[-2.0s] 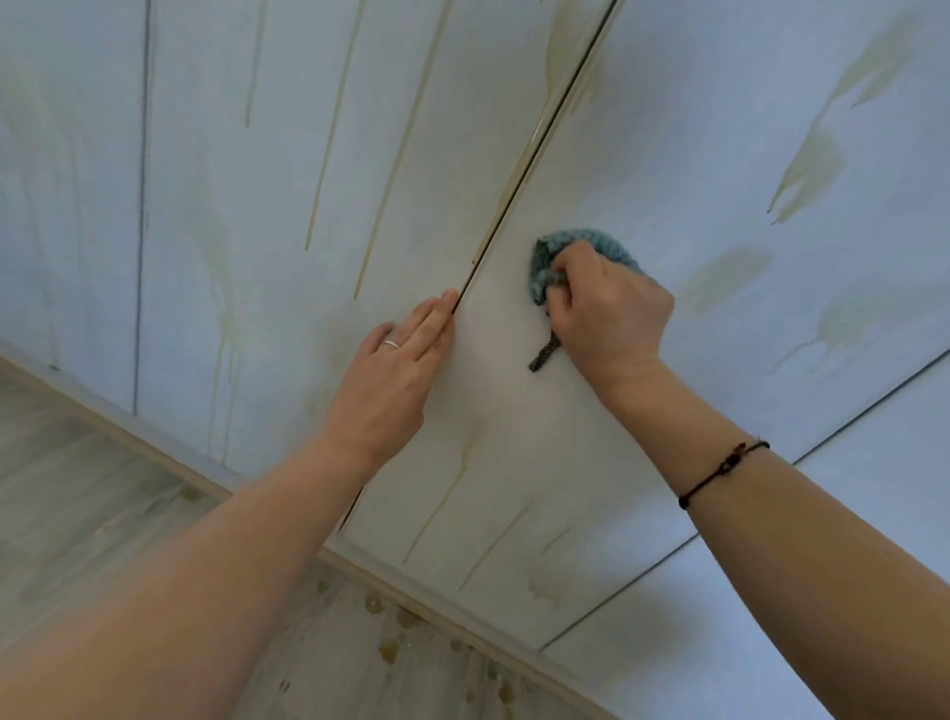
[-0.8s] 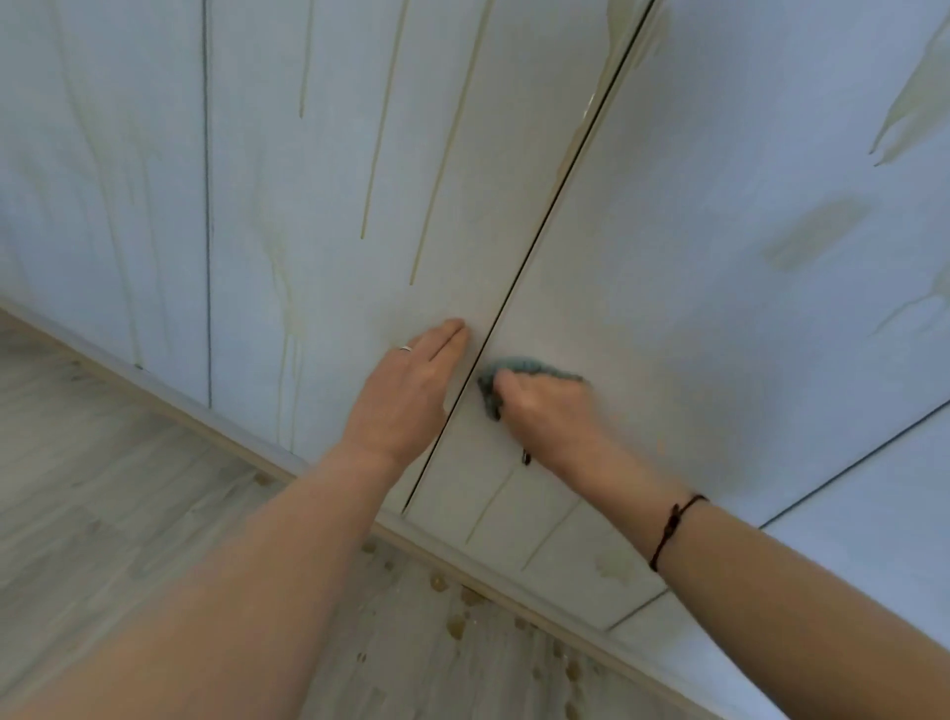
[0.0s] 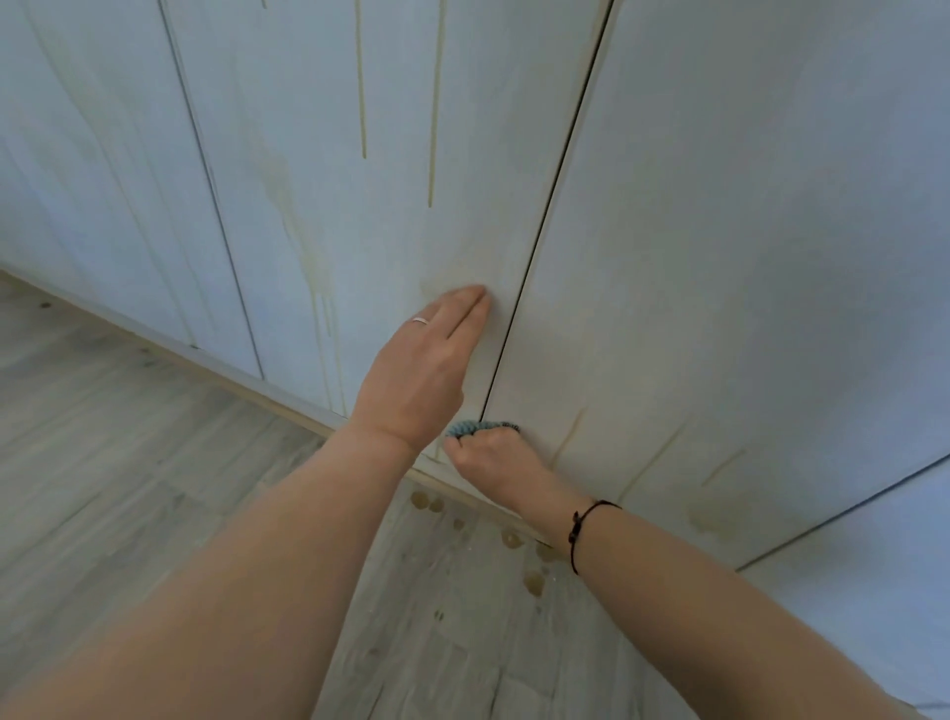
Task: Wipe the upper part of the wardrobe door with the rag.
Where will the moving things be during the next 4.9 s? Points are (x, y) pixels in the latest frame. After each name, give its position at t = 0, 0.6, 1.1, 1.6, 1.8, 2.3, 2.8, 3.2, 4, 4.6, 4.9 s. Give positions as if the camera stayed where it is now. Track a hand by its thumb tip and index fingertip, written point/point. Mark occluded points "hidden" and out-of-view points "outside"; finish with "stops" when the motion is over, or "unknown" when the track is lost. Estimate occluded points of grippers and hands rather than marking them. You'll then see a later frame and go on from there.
blue-green rag: (478, 430) (550, 411) (519, 451) (489, 492) (475, 437) (516, 493) (575, 427) (618, 445) (616, 489) (561, 470) (595, 556)
left hand: (428, 356)/(474, 303) (454, 383)/(492, 295) (459, 389)/(499, 302) (451, 393)/(501, 306) (453, 390)/(495, 307) (457, 385)/(491, 307) (474, 389)/(493, 304) (477, 405)/(492, 311) (479, 396)/(489, 313) (475, 389)/(486, 312) (464, 390)/(489, 313)
right hand: (492, 465)/(480, 458) (557, 433)/(552, 420) (525, 475)/(524, 458) (484, 509)/(489, 498) (465, 451)/(468, 447) (517, 498)/(514, 498) (588, 433)/(576, 427) (629, 450)/(617, 443) (627, 491)/(620, 491) (576, 484)/(567, 473) (603, 564)/(600, 555)

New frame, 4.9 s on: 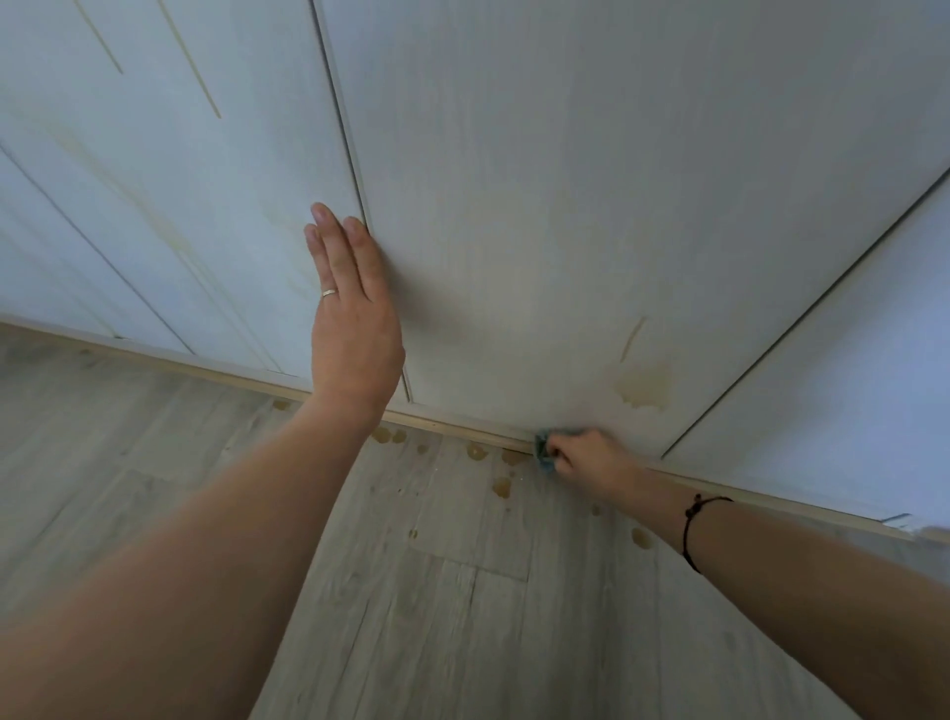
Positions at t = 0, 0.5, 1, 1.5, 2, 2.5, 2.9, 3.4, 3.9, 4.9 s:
blue-green rag: (549, 448) (480, 420) (423, 358) (614, 356) (622, 397) (626, 429) (631, 449) (577, 426) (646, 415) (637, 461)
left hand: (348, 317)/(345, 227) (325, 315)/(346, 229) (321, 317)/(333, 225) (370, 304)/(325, 235) (372, 309)/(324, 234) (377, 308)/(328, 234) (385, 315)/(329, 240) (383, 319)/(329, 237) (376, 304)/(327, 236) (379, 317)/(326, 243)
right hand: (556, 455)/(555, 446) (486, 424)/(479, 414) (430, 366)/(434, 349) (610, 367)/(601, 361) (614, 421)/(614, 403) (654, 461)/(630, 436) (643, 467)/(622, 446) (590, 439)/(578, 423) (668, 444)/(654, 420) (657, 477)/(642, 463)

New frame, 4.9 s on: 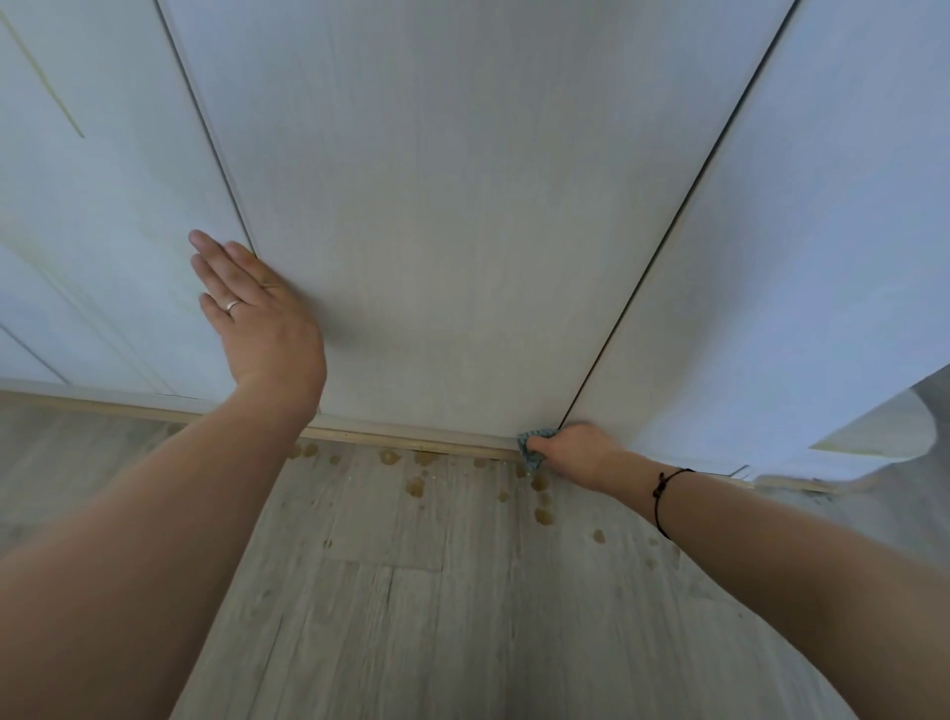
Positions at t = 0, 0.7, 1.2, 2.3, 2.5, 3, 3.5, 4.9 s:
blue-green rag: (534, 445) (688, 72) outside outside outside (374, 25) outside hidden
left hand: (274, 327)/(212, 258) (256, 257)/(233, 192) (258, 152)/outside (256, 132)/(207, 15) (223, 98)/(208, 5) outside outside unknown
right hand: (551, 458)/(539, 447) (622, 98)/(625, 99) outside outside outside (305, 43)/outside outside unknown

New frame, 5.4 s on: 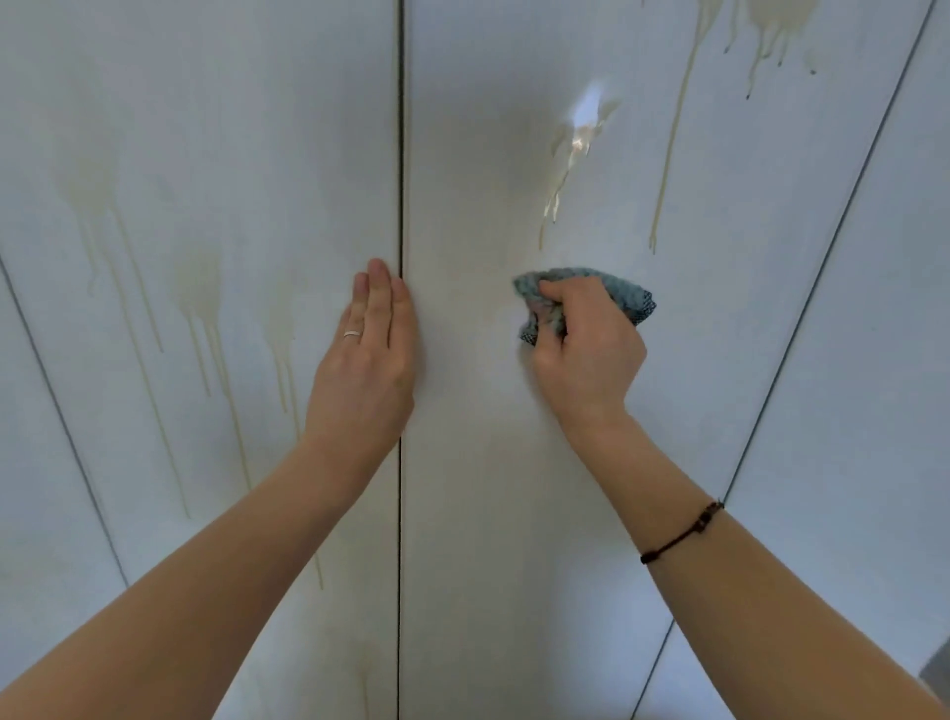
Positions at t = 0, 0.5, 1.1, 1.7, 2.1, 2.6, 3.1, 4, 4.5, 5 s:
blue-green rag: (582, 298) (463, 248) (526, 356) (444, 286) (465, 369) (680, 263) (755, 289) (801, 437) (805, 417) (672, 433)
left hand: (363, 350)/(386, 282) (358, 330)/(398, 299) (353, 273)/(381, 237) (324, 201)/(374, 133) (351, 201)/(363, 123) (371, 206)/(350, 131) (372, 208)/(358, 138) (371, 220)/(348, 145) (376, 223)/(349, 148) (379, 222)/(357, 151)
right hand: (548, 312)/(540, 295) (425, 251)/(423, 248) (490, 361)/(515, 381) (426, 297)/(423, 304) (446, 382)/(454, 402) (607, 267)/(626, 300) (696, 286)/(714, 316) (785, 416)/(789, 449) (760, 407)/(774, 435) (628, 436)/(647, 469)

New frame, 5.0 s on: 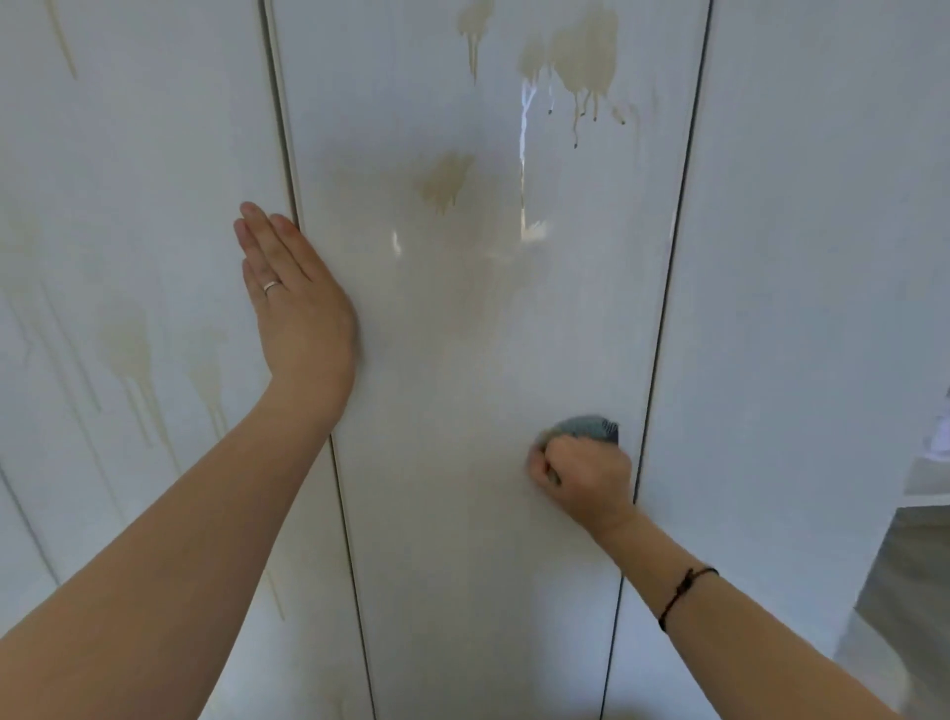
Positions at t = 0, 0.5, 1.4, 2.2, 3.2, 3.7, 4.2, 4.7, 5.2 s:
blue-green rag: (579, 435) (580, 331) (632, 530) (403, 277) (378, 324) (436, 284) outside (541, 273) (487, 246)
left hand: (283, 278)/(256, 221) (275, 280)/(257, 222) (281, 284)/(262, 226) (265, 291)/(258, 229) (230, 120)/(221, 27) (229, 117)/(222, 30) (214, 99)/(229, 37) (226, 123)/(221, 46) (222, 117)/(225, 56)
right hand: (543, 442)/(561, 470) (535, 316)/(540, 351) (599, 520)/(600, 539) (364, 293)/(371, 275) (347, 354)/(374, 354) (400, 314)/(413, 314) outside (513, 292)/(521, 307) (450, 288)/(469, 294)

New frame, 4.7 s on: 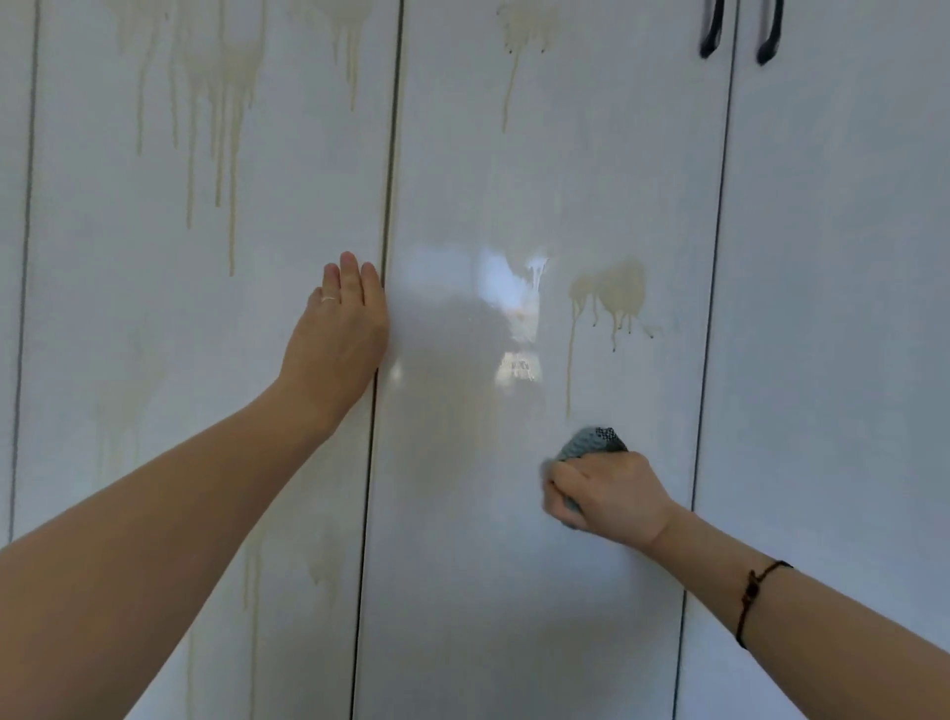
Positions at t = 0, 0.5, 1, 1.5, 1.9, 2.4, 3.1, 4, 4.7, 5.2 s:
blue-green rag: (588, 451) (540, 423) (546, 271) (669, 277) (661, 413) (617, 353) (676, 399) (618, 221) (540, 190) (704, 172)
left hand: (342, 315)/(352, 264) (340, 309)/(351, 268) (337, 308)/(349, 270) (340, 310)/(347, 284) stops
right hand: (562, 466)/(568, 481) (504, 457)/(521, 464) (503, 297)/(517, 311) (625, 281)/(635, 300) (628, 428)/(642, 447) (582, 377)/(600, 396) (650, 420)/(666, 438) (559, 230)/(568, 249) (489, 220)/(502, 234) (660, 168)/(662, 195)

